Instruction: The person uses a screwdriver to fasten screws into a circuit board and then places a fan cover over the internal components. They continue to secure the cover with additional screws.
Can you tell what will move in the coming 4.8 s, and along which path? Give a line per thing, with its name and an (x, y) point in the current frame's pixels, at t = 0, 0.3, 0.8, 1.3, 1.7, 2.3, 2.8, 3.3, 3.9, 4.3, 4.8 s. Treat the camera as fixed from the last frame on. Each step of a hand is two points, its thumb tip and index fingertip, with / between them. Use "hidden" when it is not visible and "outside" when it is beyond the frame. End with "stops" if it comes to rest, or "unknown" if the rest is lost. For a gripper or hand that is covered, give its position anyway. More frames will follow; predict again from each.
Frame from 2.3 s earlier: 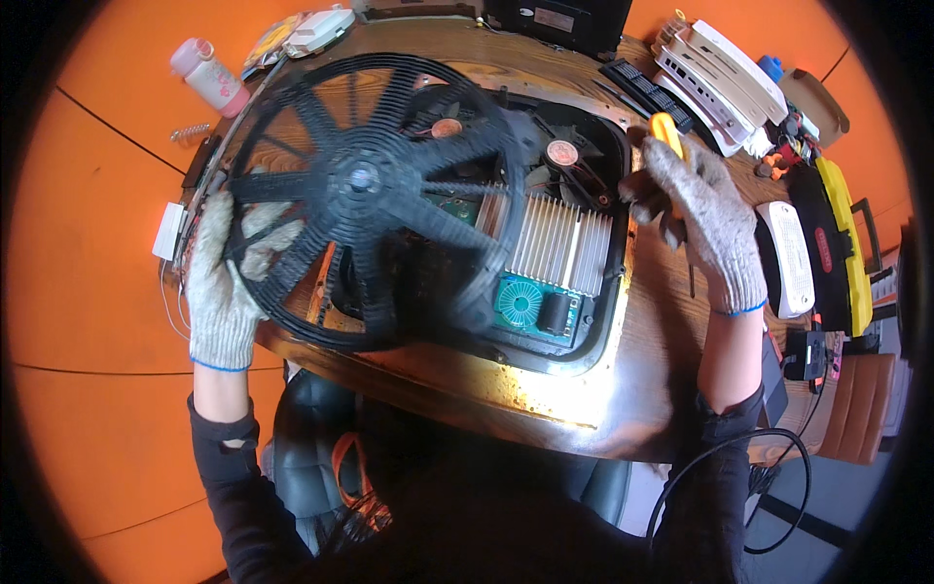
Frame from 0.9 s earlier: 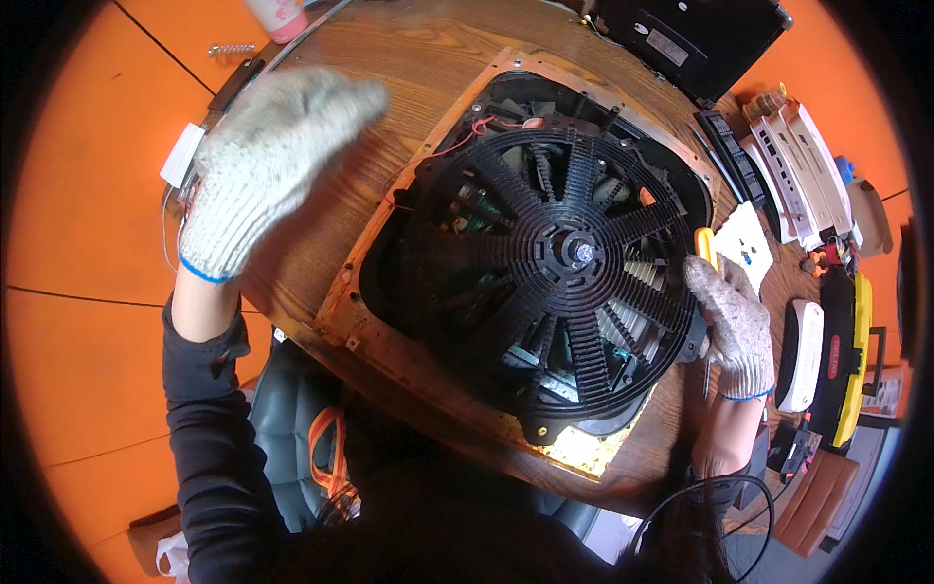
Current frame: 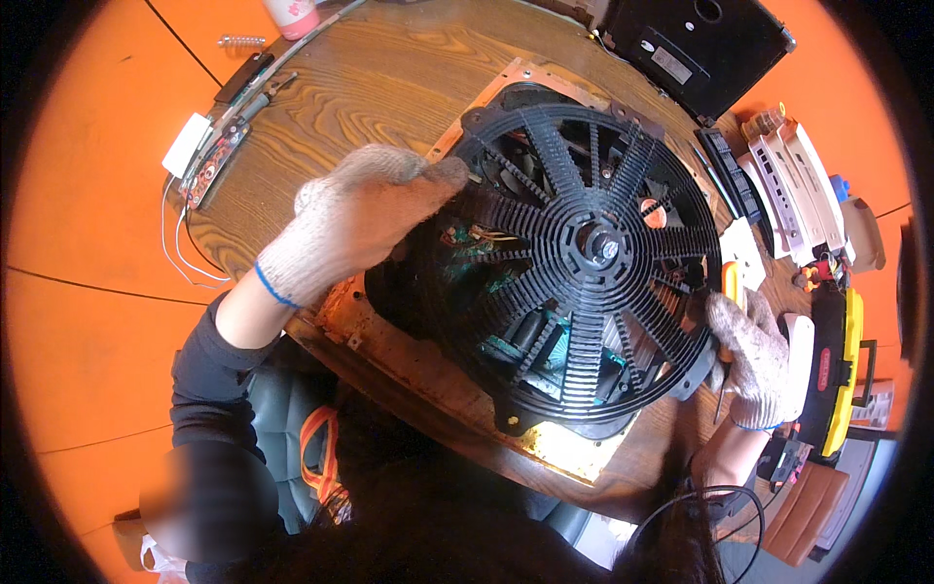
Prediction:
round black fan cover: (590, 251) (584, 255) (582, 255) (578, 248) (592, 249) (581, 234) (578, 235) (582, 232) (586, 242) (578, 241) (575, 235)
yellow-handled screwdriver: (733, 291) (717, 296) (714, 290) (712, 275) (731, 277) (714, 268) (707, 271) (713, 270) (719, 276) (709, 273) (710, 268)
left hand: (418, 209)/(456, 165) (400, 209)/(462, 167) (439, 180)/(457, 163) (443, 170)/(419, 189) (407, 200)/(442, 166) (415, 173)/(454, 143) (422, 172)/(456, 144) (406, 181)/(451, 150) (421, 180)/(460, 158) (454, 151)/(419, 196) (416, 183)/(442, 162)
right hand: (712, 301)/(713, 291) (701, 308)/(696, 297) (693, 293)/(691, 307) (696, 277)/(686, 288) (714, 283)/(710, 272) (698, 270)/(693, 271) (691, 277)/(690, 276) (692, 283)/(694, 268) (702, 280)/(699, 278) (690, 286)/(690, 277) (694, 268)/(686, 266)

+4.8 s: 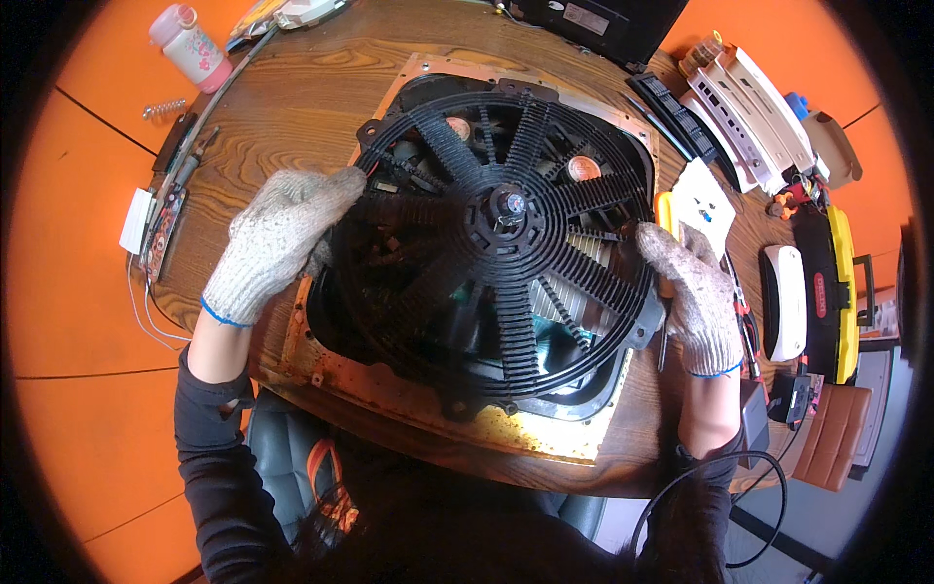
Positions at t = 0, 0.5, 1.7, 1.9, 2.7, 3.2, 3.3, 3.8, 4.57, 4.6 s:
yellow-handled screwdriver: (667, 222) (669, 214) (665, 243) (666, 236) (664, 249) (660, 228) (666, 237) (665, 244) (773, 211) (767, 210)
left hand: (334, 212)/(355, 184) (346, 190)/(342, 222) (415, 381)/(477, 282) (432, 391)/(509, 298) (435, 366)/(496, 286) (431, 362)/(497, 264) (424, 358)/(491, 261) (441, 371)/(498, 271) (409, 354)/(439, 281) (408, 353)/(439, 280)
right hand: (647, 227)/(642, 225) (646, 220)/(637, 221) (645, 269)/(638, 251) (646, 266)/(641, 252) (639, 274)/(631, 257) (637, 252)/(642, 226) (655, 262)/(640, 241) (644, 274)/(640, 276) (786, 195)/(782, 212) (777, 192)/(775, 209)

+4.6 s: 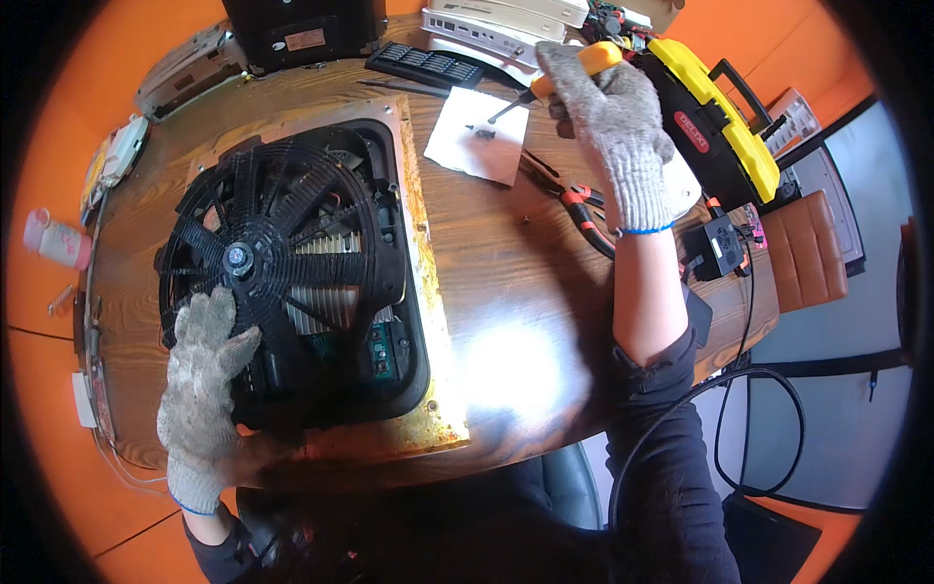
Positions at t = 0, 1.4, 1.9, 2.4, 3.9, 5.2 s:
yellow-handled screwdriver: (546, 85) (532, 85) (527, 70) (440, 201) (533, 194) (543, 195)
left hand: (274, 407)/(252, 338) (257, 388)/(250, 337) (189, 374)/(132, 296) (308, 384)/(268, 339) (321, 412)/(257, 355) (184, 444)/(160, 421)
right hand: (537, 61)/(561, 79) (495, 97)/(520, 92) (581, 31)/(546, 29) (470, 130)/(437, 114) (582, 214)/(595, 117) (606, 187)/(562, 120)

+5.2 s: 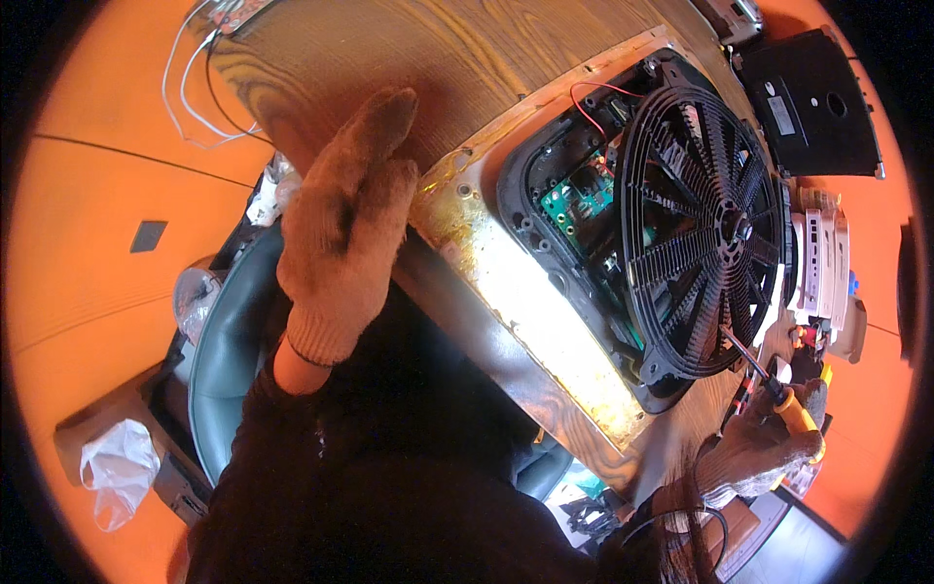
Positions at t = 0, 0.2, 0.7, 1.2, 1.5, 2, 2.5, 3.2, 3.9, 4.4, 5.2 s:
yellow-handled screwdriver: (787, 404) (786, 409) (793, 410) (732, 436) (690, 434) (710, 443) (744, 444) (744, 384) (774, 360) (767, 365) (757, 345)
left hand: (399, 167)/(398, 104) (427, 186)/(436, 126) (422, 205)/(449, 137) (414, 190)/(450, 141) (427, 199)/(455, 140) (416, 190)/(452, 141) (392, 175)/(416, 130) (362, 144)/(368, 102) (351, 144)/(363, 108) (359, 163)/(367, 114) (322, 139)/(332, 101)
right hand: (815, 448)/(811, 388) (816, 454)/(811, 396) (819, 455)/(821, 398) (718, 472)/(747, 434) (673, 448)/(696, 446) (686, 500)/(714, 443) (791, 457)/(770, 408) (780, 400)/(771, 368) (775, 380)/(775, 358) (777, 384)/(777, 377) (760, 357)/(761, 349)

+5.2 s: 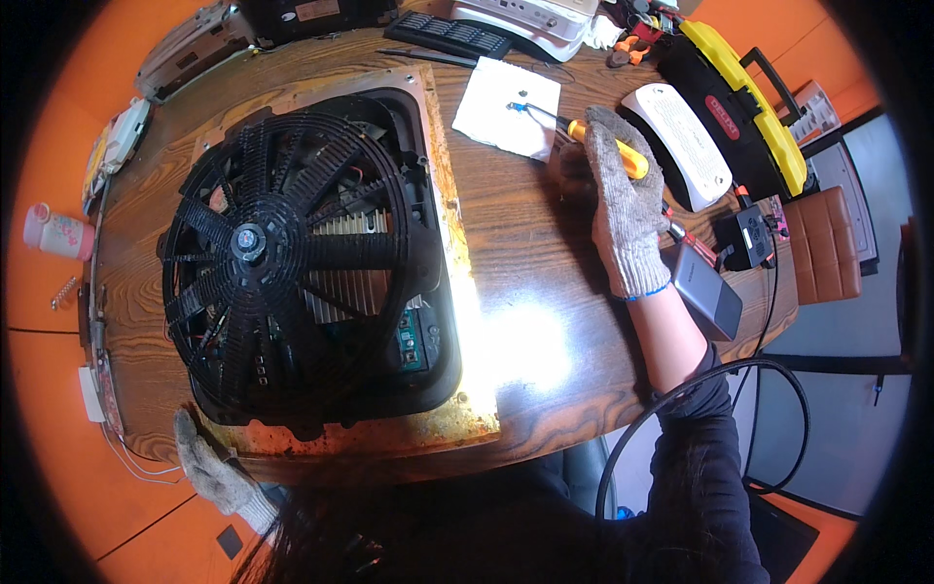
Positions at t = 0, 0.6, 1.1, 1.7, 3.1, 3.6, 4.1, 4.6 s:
yellow-handled screwdriver: (581, 131) (617, 133) (537, 279) (594, 318) (689, 196) (657, 172) (613, 173) (534, 165)
small dark screw: (522, 107) (480, 75) hidden hidden (497, 124) (499, 214) (487, 221) (460, 236)
left hand: (191, 441)/(180, 414) (214, 495)/(168, 473) (382, 411)/(305, 315) (346, 374)/(270, 316) (444, 394)/(384, 303) (465, 386)/(406, 316) (471, 396)/(415, 315) (469, 393)/(414, 311)
right hand: (593, 137)/(597, 124) (701, 153)/(628, 113) (595, 220)/(493, 231) (707, 310)/(619, 268) (740, 245)/(683, 173) (670, 188)/(692, 122) (652, 164)/(651, 126) (566, 145)/outside

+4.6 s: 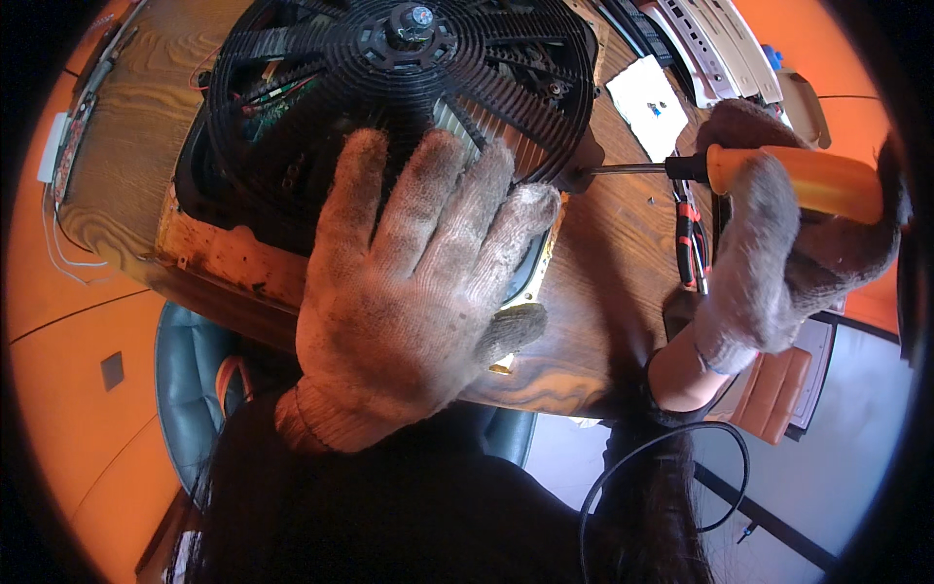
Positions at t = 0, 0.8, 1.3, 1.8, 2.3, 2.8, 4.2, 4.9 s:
yellow-handled screwdriver: (721, 169) (705, 159) (711, 146) (745, 156) (714, 142) (711, 125) (712, 145) (680, 118)
left hand: (505, 316)/(519, 205) (513, 315)/(518, 206) (516, 317)/(523, 206) (508, 316)/(517, 212) (506, 314)/(516, 212) (512, 307)/(515, 205) (501, 293)/(507, 196) (499, 282)/(505, 192)
right hand: (759, 178)/(861, 161) (726, 105)/(765, 24) unknown

